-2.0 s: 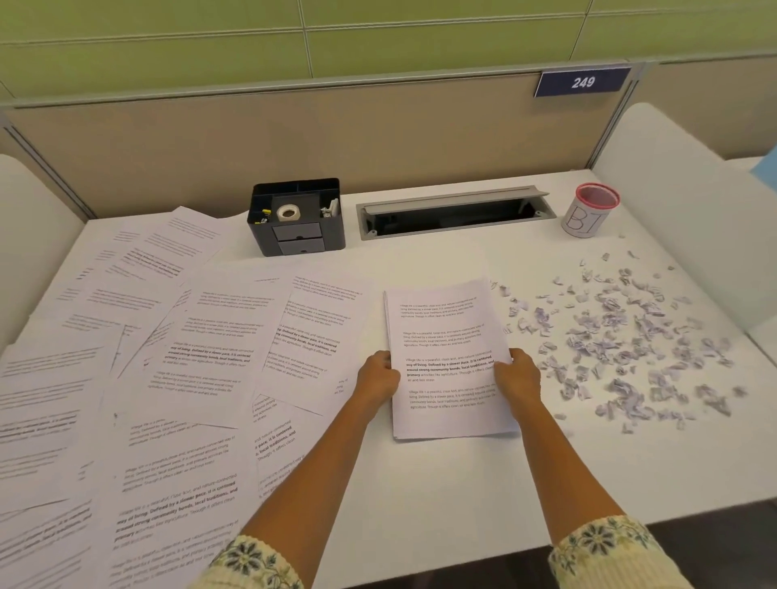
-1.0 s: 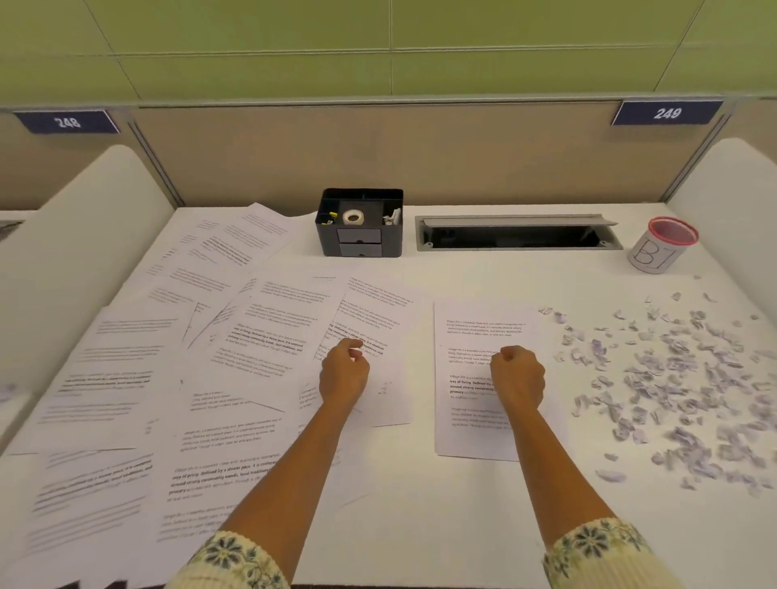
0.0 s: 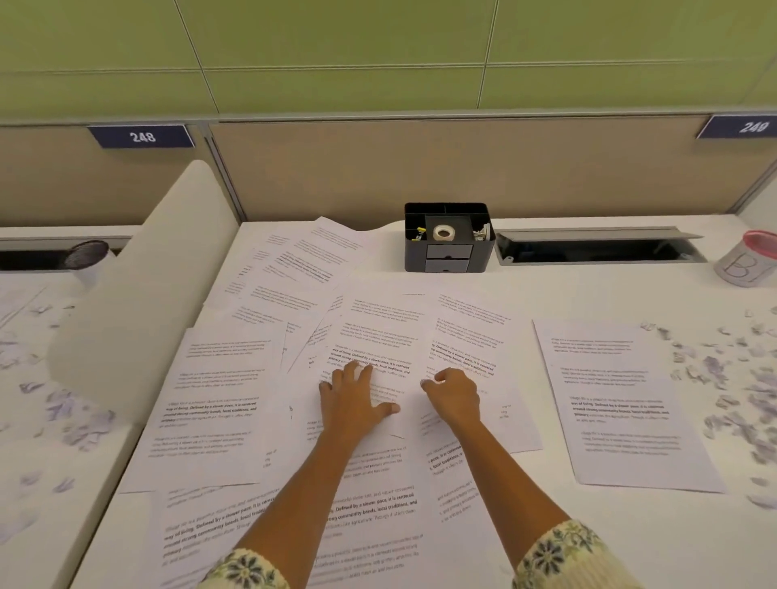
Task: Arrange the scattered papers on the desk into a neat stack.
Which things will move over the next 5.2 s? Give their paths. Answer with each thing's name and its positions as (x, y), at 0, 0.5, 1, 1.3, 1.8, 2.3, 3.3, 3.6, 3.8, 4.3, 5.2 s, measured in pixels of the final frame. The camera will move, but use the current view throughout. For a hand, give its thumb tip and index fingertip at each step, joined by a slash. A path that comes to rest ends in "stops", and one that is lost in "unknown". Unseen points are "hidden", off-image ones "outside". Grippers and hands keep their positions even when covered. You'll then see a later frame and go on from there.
bunch of printed sheets: (371, 363) (371, 358) (429, 354) (469, 362) (457, 368) (459, 368) (431, 387) (393, 462) (391, 475) (383, 466) (273, 423)
left hand: (400, 402)/(366, 361) (396, 403)/(359, 361) (386, 375)/(372, 353) (393, 368)/(377, 348) (425, 362)/(400, 344) (423, 356)/(417, 343) (382, 379)/(373, 378) (345, 463)/(298, 465) (347, 478)/(285, 477) (335, 461)/(322, 444) (198, 433)/(196, 411)
right hand: (426, 380)/(438, 377) (387, 373)/(396, 376) (468, 370)/(474, 367) (521, 385)/(526, 381) (505, 394)/(506, 385) (492, 378)/(517, 379) (477, 390)/(478, 382) (441, 462)/(441, 446) (430, 473)/(443, 452) (415, 466)/(424, 455) (311, 417)/(311, 403)

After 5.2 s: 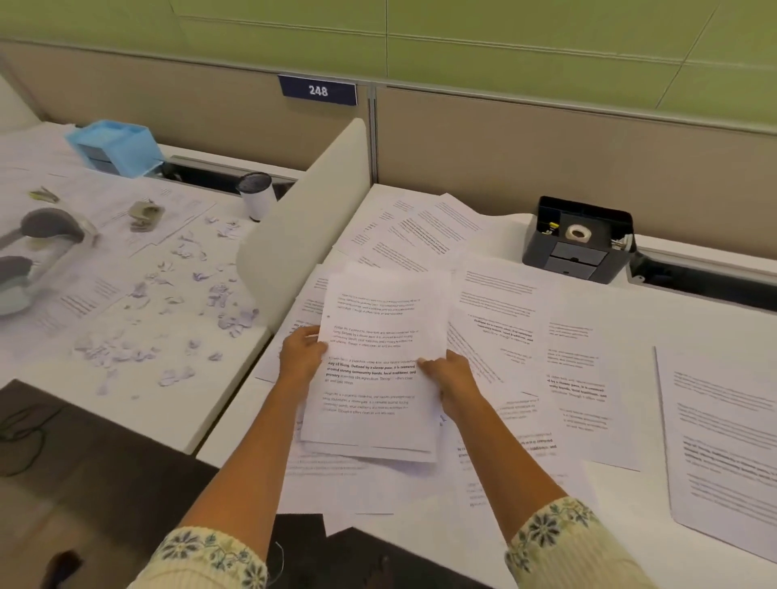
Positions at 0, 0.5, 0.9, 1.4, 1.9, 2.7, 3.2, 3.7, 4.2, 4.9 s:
bunch of printed sheets: (379, 362) (340, 345) (335, 337) (364, 357) (364, 407) (358, 395) (423, 300) (447, 306) (534, 331) (757, 461)
left hand: (323, 348)/(324, 330) (300, 344)/(268, 341) (295, 342)/(272, 334) (314, 339)/(301, 343) (326, 383)/(277, 381) (312, 365)/(286, 369) (369, 282)/(363, 270) (392, 302)/(394, 286) (476, 324)/(472, 303) (689, 454)/(681, 435)
right hand: (418, 365)/(419, 354) (376, 348)/(386, 336) (353, 333)/(373, 324) (386, 348)/(391, 346) (401, 397)/(399, 388) (375, 388)/(379, 373) (460, 307)/(464, 291) (492, 323)/(493, 294) (600, 349)/(594, 341) outside

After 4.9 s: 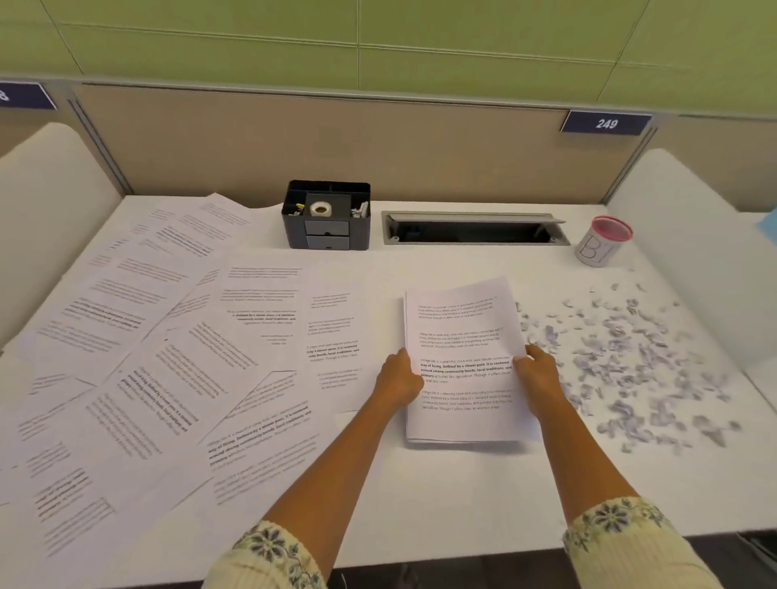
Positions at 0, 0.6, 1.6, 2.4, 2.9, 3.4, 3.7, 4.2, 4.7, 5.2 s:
bunch of printed sheets: (168, 396) (168, 396) (208, 398) (221, 372) (244, 337) (255, 304) (276, 327) (267, 322) (261, 322) (207, 324)
left hand: (412, 378)/(412, 363) (408, 370)/(403, 359) (198, 388)/(163, 346) (175, 346)/(168, 346) (198, 303)/(207, 315) (180, 277)/(189, 286) (217, 315)/(195, 312) (225, 320)/(204, 307) (178, 316)/(182, 315) (135, 330)/(142, 328)
right hand: (519, 364)/(512, 350) (510, 357)/(515, 354) (266, 364)/(283, 347) (221, 365)/(264, 353) (217, 332)/(248, 341) (259, 303)/(259, 301) (302, 318)/(314, 314) (268, 305)/(277, 301) (248, 315)/(261, 308) (181, 323)/(198, 309)

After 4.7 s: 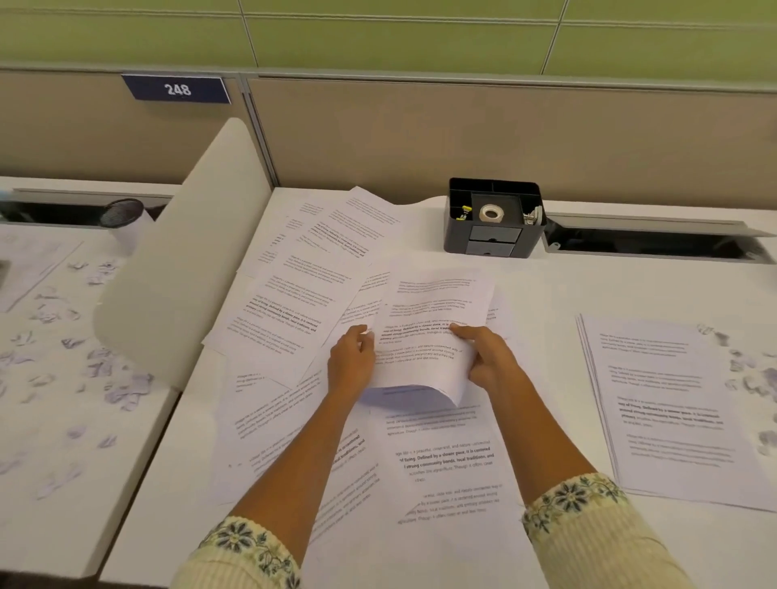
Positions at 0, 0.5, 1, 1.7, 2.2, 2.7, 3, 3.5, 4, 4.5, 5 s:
bunch of printed sheets: (425, 333) (369, 333) (295, 320) (298, 314) (312, 342) (330, 422) (307, 431) (300, 410) (308, 297) (345, 310) (349, 298)
left hand: (369, 329)/(364, 325) (330, 341)/(329, 336) (246, 312)/(239, 306) (252, 319)/(236, 295) (253, 336)/(241, 325) (231, 427)/(206, 411) (244, 435)/(207, 426) (259, 396)/(255, 384) (256, 315)/(249, 292) (297, 321)/(280, 289) (300, 321)/(289, 296)
right hand: (443, 336)/(446, 325) (384, 342)/(390, 324) (321, 327)/(331, 321) (307, 307)/(315, 301) (344, 332)/(343, 324) (365, 391)/(359, 378) (333, 404)/(339, 381) (322, 396)/(338, 367) (354, 302)/(358, 283) (394, 304)/(393, 275) (402, 313)/(397, 288)

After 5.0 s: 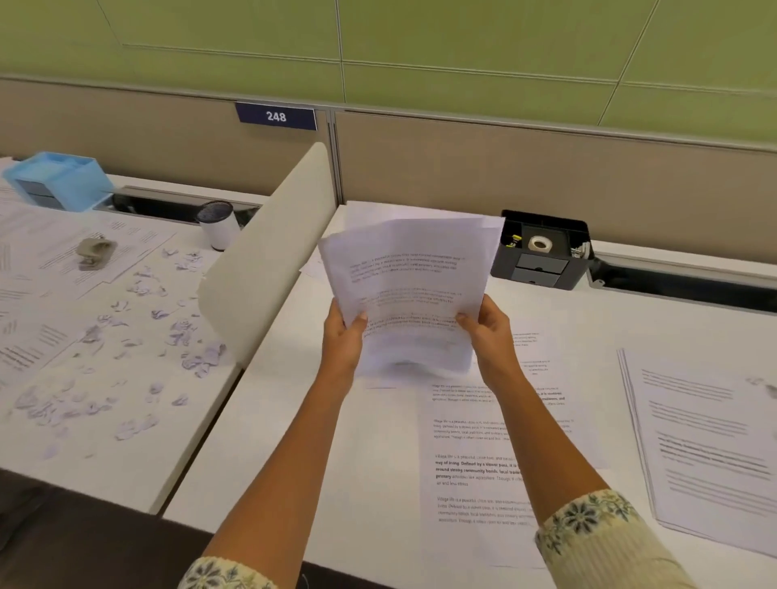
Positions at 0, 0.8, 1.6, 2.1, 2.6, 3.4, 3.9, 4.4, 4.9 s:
bunch of printed sheets: (410, 299) (457, 298) (654, 434) (651, 447) (696, 448) stops
bunch of printed sheets: (481, 466) (481, 466) (481, 466) (481, 466) (481, 466) (473, 463) (528, 427) (570, 361) (495, 335)
left hand: (368, 311)/(361, 290) (402, 297)/(409, 291) (640, 418)/(643, 410) (641, 427)/(653, 425) (506, 408)/(474, 377) (491, 419)/(431, 396) (490, 398)/(451, 371) (518, 352)/(486, 339) (455, 312)/(451, 313)
right hand: (457, 317)/(456, 294) (518, 312)/(515, 301) outside outside (595, 402)/(614, 384) (533, 421)/(534, 414) (585, 384)/(592, 373) (646, 327)/(647, 325) (551, 311)/(550, 314)

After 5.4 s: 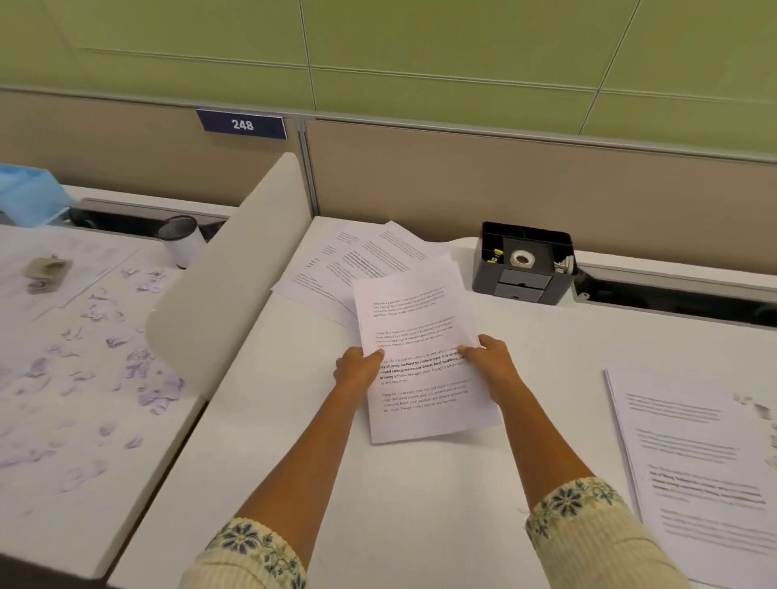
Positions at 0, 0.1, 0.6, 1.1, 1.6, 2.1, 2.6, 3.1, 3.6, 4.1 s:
bunch of printed sheets: (421, 352) (423, 354) (426, 360) (456, 370) (438, 335) (378, 282) (359, 256) (363, 261) (354, 259) (338, 273)
left hand: (382, 350)/(374, 356) (384, 354)/(368, 357) (398, 365)/(375, 365) (408, 375)/(401, 376) (380, 339)/(378, 338) (336, 288)/(334, 282) (334, 264)/(330, 257) (345, 272)/(332, 258) (336, 268)/(324, 270) (323, 280)/(308, 276)
right hand: (460, 350)/(460, 348) (458, 349)/(459, 348) (455, 355)/(474, 346) (490, 376)/(479, 363) (470, 359)/(464, 339) (414, 313)/(415, 294) (398, 285)/(404, 278) (390, 281)/(412, 286) (394, 291)/(411, 281) (380, 290)/(397, 278)

